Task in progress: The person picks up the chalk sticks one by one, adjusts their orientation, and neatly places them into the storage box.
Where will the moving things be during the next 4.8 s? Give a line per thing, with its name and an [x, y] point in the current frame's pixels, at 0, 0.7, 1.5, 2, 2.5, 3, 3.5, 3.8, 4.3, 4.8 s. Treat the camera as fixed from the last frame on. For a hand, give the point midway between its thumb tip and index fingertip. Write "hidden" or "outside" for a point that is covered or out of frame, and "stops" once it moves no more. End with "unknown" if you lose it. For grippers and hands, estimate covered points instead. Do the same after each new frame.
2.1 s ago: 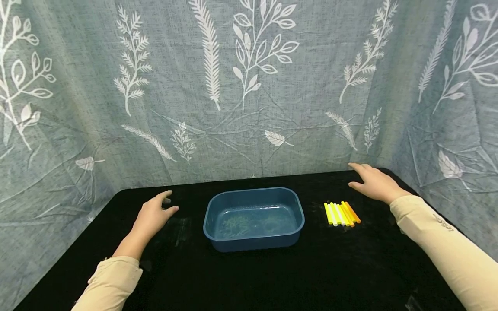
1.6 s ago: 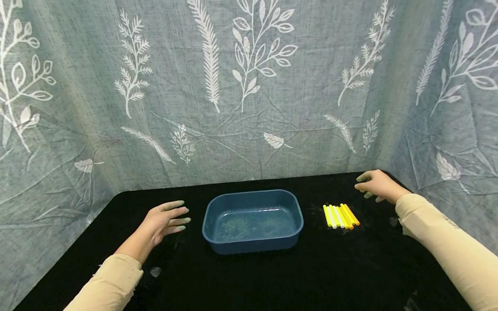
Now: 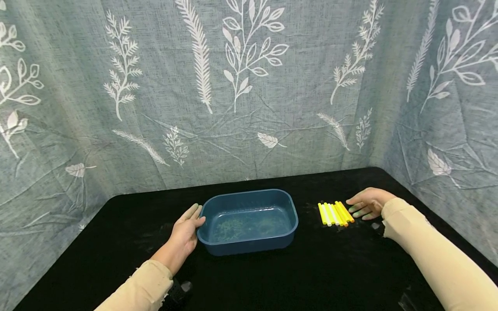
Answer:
orange chalk stick: [347, 212] [346, 212] [347, 211] [344, 202] [338, 198] [328, 195] [311, 190] [300, 187] [278, 184] [262, 188]
right hand: [335, 203] [332, 207] [334, 207] [331, 199] [321, 197] [310, 192] [298, 187] [286, 185] [266, 182] [251, 185]

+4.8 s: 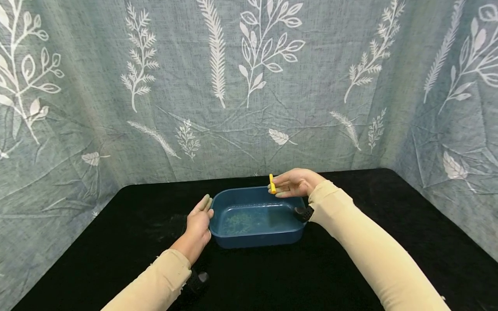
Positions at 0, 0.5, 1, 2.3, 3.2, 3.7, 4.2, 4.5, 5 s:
orange chalk stick: [272, 184] [256, 191] [244, 206] [228, 218] stops
right hand: [261, 182] [247, 187] [233, 204] [221, 213] [247, 192] [268, 190] [281, 191] [289, 191] [302, 191]

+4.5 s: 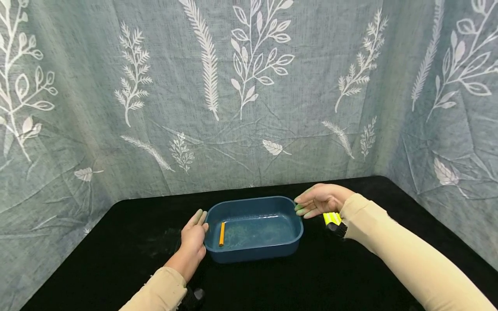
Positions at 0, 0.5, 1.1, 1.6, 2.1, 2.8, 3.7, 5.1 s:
yellow chalk stick: [347, 220] [347, 220] [347, 220] [347, 220] [347, 220] [347, 220] [349, 217] [329, 198]
right hand: [284, 201] [296, 200] [316, 197] [329, 202] [335, 208] [333, 210] [335, 212] [314, 194]

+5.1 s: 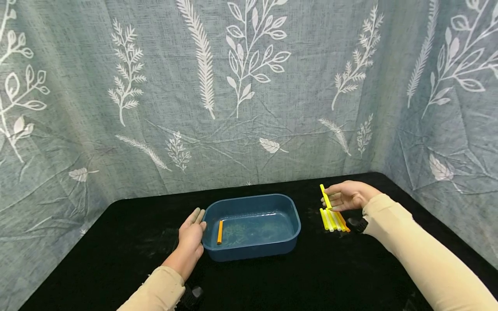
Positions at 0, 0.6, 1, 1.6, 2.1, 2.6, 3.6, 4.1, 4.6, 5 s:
yellow chalk stick: [326, 196] [307, 192] [288, 193] [264, 199] [247, 210] [235, 223] [224, 231] stops
right hand: [310, 192] [293, 187] [274, 188] [253, 194] [235, 207] [225, 218] [220, 222] [223, 210] [251, 191] [274, 192]

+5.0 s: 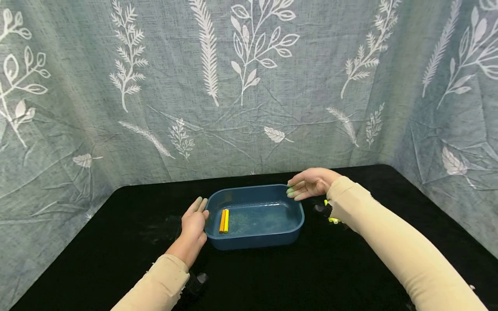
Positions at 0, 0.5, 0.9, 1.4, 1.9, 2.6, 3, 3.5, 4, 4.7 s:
orange chalk stick: [348, 213] [348, 213] [348, 213] [348, 213] [348, 213] [348, 213] [348, 213] [349, 213] [350, 212] [350, 203]
right hand: [278, 183] [290, 185] [300, 184] [312, 187] [329, 190] [335, 202] [333, 204] [333, 206] [334, 205] [335, 198]

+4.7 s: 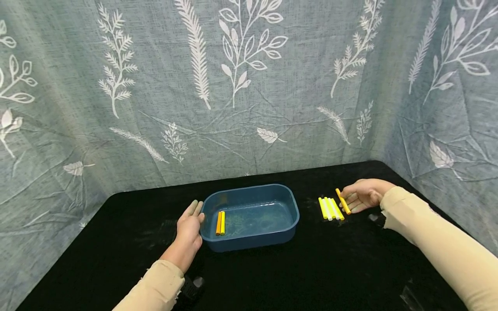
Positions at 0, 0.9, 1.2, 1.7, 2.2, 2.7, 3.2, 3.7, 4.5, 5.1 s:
orange chalk stick: [343, 200] [316, 185] [306, 184] [287, 184] [269, 190] [257, 193] [244, 203] [234, 214] [229, 222] [225, 224]
right hand: [328, 196] [302, 182] [292, 181] [272, 181] [256, 187] [246, 190] [233, 200] [225, 209] [219, 215] [219, 211]

